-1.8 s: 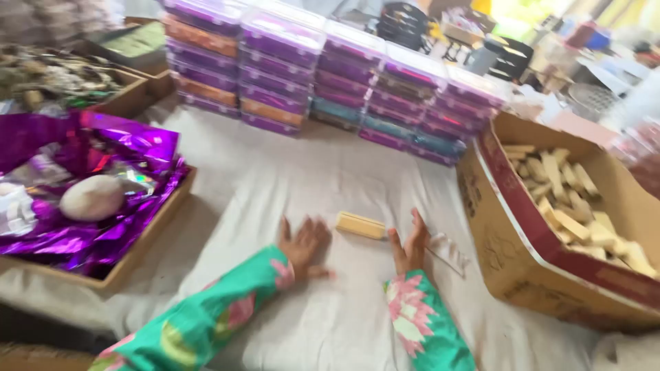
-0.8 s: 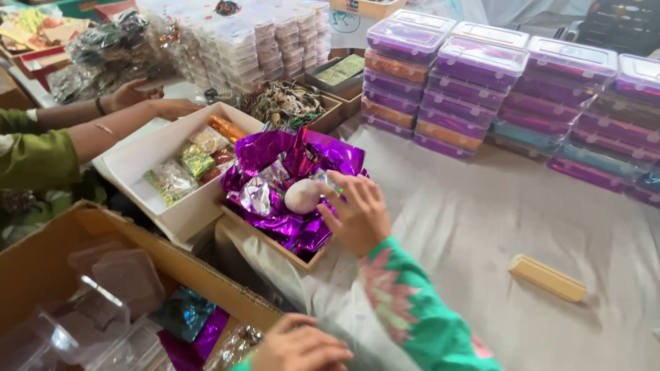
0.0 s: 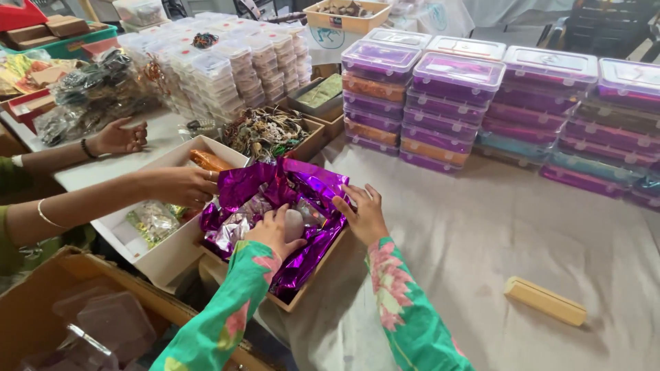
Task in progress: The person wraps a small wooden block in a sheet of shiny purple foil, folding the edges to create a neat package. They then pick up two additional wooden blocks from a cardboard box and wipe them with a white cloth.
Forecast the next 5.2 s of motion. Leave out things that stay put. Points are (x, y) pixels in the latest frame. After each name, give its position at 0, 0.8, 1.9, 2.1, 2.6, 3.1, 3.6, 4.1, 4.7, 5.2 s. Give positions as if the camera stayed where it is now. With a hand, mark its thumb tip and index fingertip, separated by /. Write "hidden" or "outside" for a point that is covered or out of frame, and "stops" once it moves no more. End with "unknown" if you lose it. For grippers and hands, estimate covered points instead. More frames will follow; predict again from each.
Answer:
purple and silver foil sheet: (312, 180) (320, 180) (366, 151) (397, 138) (479, 182) (569, 217) (653, 263) (506, 287) (411, 247) (390, 240)
smaller purple and silver foil piece: hidden hidden (325, 178) (339, 163) (422, 221) (541, 262) (519, 216) (476, 240) (326, 186) (306, 178)
smooth pale oval stone: (290, 224) (288, 221) (284, 225) (284, 224) (282, 244) (282, 244) (282, 244) (282, 244) (279, 237) (270, 212)
left hand: (304, 245)/(284, 204) (298, 237)/(276, 205) (292, 239)/(267, 208) (293, 239)/(269, 207) (363, 219)/(336, 174) (503, 232)/(508, 195) (498, 178)/(512, 161) (447, 199)/(441, 154) (289, 255)/(274, 217) (287, 233)/(261, 193)
right hand: (335, 200)/(340, 185) (359, 190)/(353, 179) (390, 172)/(410, 144) (441, 159)/(464, 140) (541, 180)/(572, 167) (628, 218)/outside outside (488, 225)/(500, 214) (311, 238)/(323, 197) (300, 269)/(317, 256)

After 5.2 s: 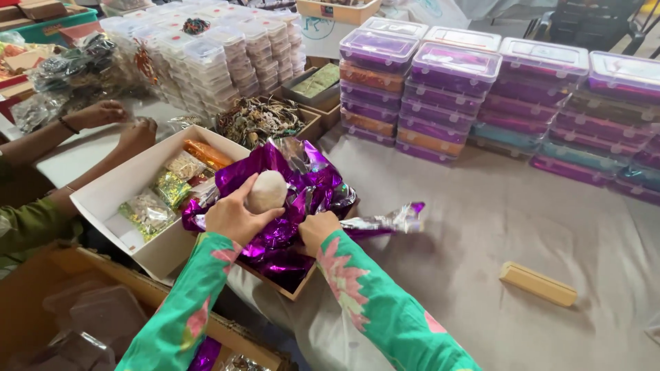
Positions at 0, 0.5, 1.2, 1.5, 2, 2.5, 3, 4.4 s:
purple and silver foil sheet: (384, 222) (356, 176) (625, 242) (652, 295) (592, 237) (582, 236) (568, 208) (586, 225)
smooth pale oval stone: (267, 192) (280, 207) (294, 219) stops
left hand: (284, 214)/(257, 175) (282, 227)/(274, 190) (548, 257)/(549, 197) (629, 306)/(638, 284) (575, 220)/(569, 209) (596, 208)/(583, 197) (563, 163)/(552, 167) (571, 195)/(541, 177)
right hand: (295, 250)/(312, 238) (282, 235)/(304, 218) outside outside (634, 263)/(638, 244) (603, 283)/(628, 207) (581, 241)/(566, 237) (650, 236)/(638, 220)

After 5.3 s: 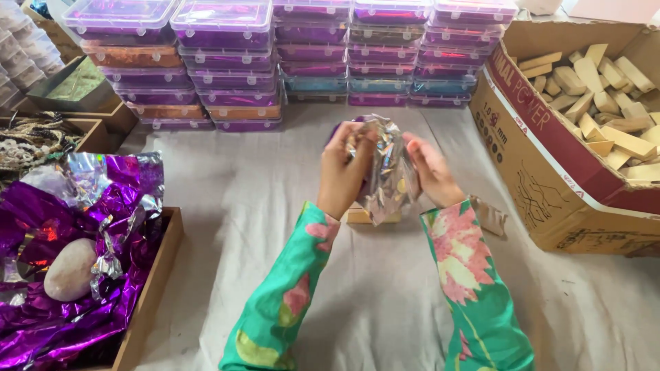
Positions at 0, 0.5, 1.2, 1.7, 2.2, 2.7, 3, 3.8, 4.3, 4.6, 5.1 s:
purple and silver foil sheet: (382, 165) (355, 144) (350, 150) (364, 135) (381, 110) (382, 142) (370, 137) (370, 132) (372, 156) (368, 132) (368, 141)
left hand: (374, 136)/(372, 131) (337, 123)/(329, 126) (332, 123)/(314, 115) (349, 133)/(328, 116) (360, 153)/(352, 119) (353, 168)/(343, 119) (343, 175)/(331, 130) (352, 174)/(337, 117) (337, 183)/(329, 137) (338, 185)/(308, 136) (374, 206)/(367, 141)
right hand: (415, 150)/(404, 136) (431, 144)/(422, 165) (402, 153)/(385, 159) (408, 154)/(412, 124) (418, 153)/(428, 117) (419, 160)/(437, 112) (417, 178)/(438, 122) (407, 180)/(401, 157) (415, 186)/(405, 154) (406, 191)/(397, 160) (404, 172)/(396, 148)

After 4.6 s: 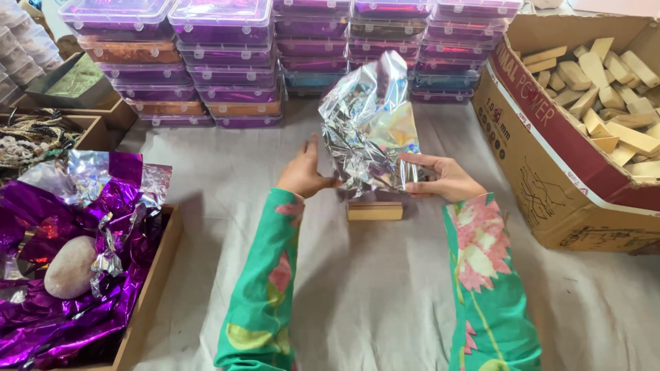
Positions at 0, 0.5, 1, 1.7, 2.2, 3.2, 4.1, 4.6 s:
small wooden block stack: (374, 211) (374, 211) (374, 211) (373, 212) (429, 163) (376, 175) (373, 206) (363, 213)
purple and silver foil sheet: (370, 129) (370, 138) (344, 127) (318, 135) (346, 160) (351, 176) (362, 184) (358, 189)
left hand: (340, 182)/(310, 132) (376, 203)/(369, 137) (329, 145)/(334, 120) (331, 152)/(340, 136) (374, 195)/(374, 196) (340, 221)/(338, 210) (351, 235)/(338, 202) (356, 238)/(328, 185)
right hand: (409, 189)/(400, 157) (407, 169)/(399, 145) (413, 159)/(413, 149) (381, 226)/(375, 200) (428, 183)/(434, 154) (378, 197)/(381, 172) (382, 218)/(375, 194) (371, 227)/(366, 202)

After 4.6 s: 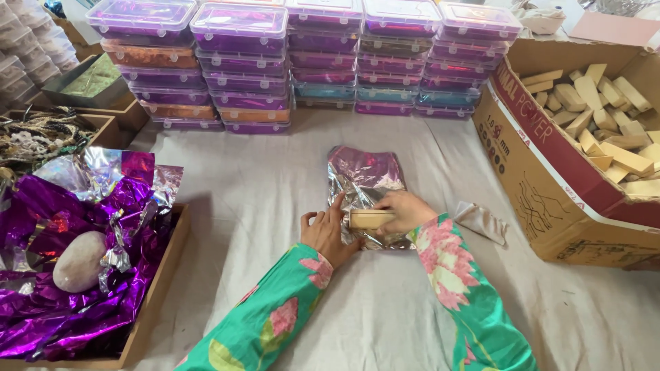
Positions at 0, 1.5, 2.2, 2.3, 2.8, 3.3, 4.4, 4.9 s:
left hand: (364, 245)/(339, 191) (365, 245)/(357, 207) (366, 238)/(362, 227) (369, 245)/(366, 223) (359, 231)/(365, 210) (336, 235)/(348, 200) (365, 224)/(367, 210) (370, 231)/(362, 224)
right hand: (379, 235)/(374, 209) (383, 238)/(372, 208) (383, 242)/(372, 209) (385, 236)/(372, 209) (384, 226)/(378, 204) (383, 225)/(376, 206) (382, 226)/(373, 209) (385, 219)/(376, 210)

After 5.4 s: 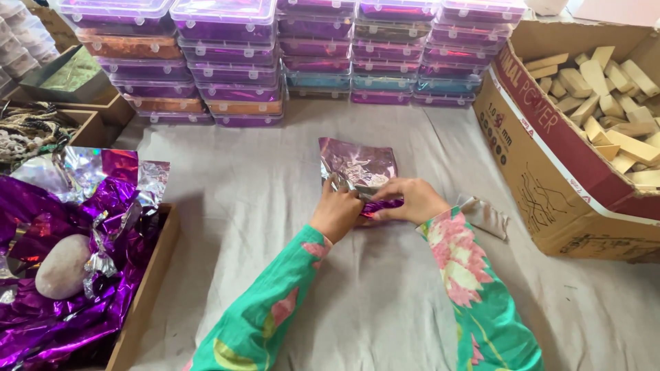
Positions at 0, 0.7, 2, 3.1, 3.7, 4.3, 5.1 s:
left hand: (365, 221)/(356, 211) (353, 212)/(363, 191) (350, 218)/(351, 198) (317, 215)/(324, 195) (321, 212)/(324, 186) (316, 198)/(311, 182) (350, 212)/(349, 195)

